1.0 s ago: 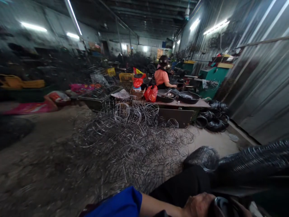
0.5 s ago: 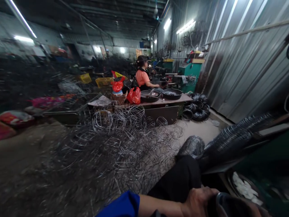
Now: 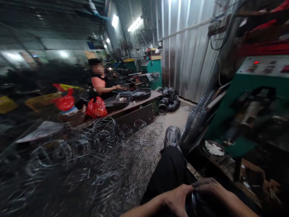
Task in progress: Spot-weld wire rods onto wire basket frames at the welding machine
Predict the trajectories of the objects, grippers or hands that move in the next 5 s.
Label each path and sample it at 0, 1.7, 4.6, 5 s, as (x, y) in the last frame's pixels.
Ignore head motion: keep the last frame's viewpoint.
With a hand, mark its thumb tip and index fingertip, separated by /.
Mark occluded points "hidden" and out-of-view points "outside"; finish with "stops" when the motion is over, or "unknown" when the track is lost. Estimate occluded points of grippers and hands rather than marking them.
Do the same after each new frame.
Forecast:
black steel thermos cup: (191, 205) hidden (204, 188) (206, 194)
black thermos lid: (205, 204) hidden hidden (245, 194)

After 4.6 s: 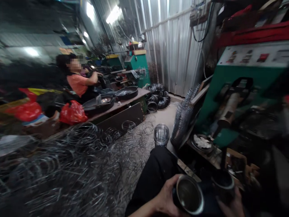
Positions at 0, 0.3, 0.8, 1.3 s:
black steel thermos cup: (187, 195) (187, 204) (189, 211) (184, 201)
black thermos lid: hidden (229, 189) (227, 187) (224, 185)
left hand: outside/(188, 182) outside/(188, 188) outside/(187, 186) outside/(185, 181)

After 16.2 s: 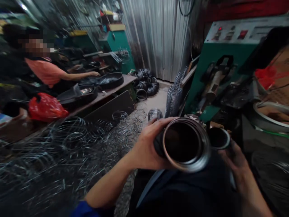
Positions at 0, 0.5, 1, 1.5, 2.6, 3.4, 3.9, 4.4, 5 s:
black steel thermos cup: (182, 143) (179, 142) (180, 142) (183, 143) (184, 145) (180, 148) hidden hidden (209, 156)
black thermos lid: (218, 139) (191, 139) (191, 140) (193, 143) (195, 144) (190, 148) (195, 153) (203, 145) (223, 157)
left hand: (181, 163)/(179, 120) (185, 157)/(184, 131) (189, 158)/(186, 131) (192, 159)/(188, 133) (191, 161)/(188, 135) (184, 156)/(183, 140) unknown
right hand: (236, 139)/(221, 128) (193, 151)/(183, 130) (191, 150)/(184, 131) (196, 153)/(189, 132) (193, 147)/(194, 134) (187, 153)/(192, 140) (193, 166)/(194, 139) (199, 159)/(202, 135) (217, 168)/(223, 145)

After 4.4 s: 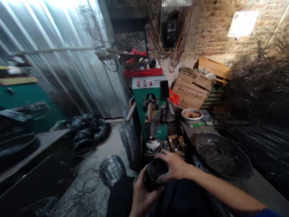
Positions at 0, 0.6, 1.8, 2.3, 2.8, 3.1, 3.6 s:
black thermos lid: (158, 170) (173, 169) hidden hidden hidden hidden hidden
right hand: (159, 188)/(155, 160) (171, 184)/(170, 158) (279, 184)/outside unknown

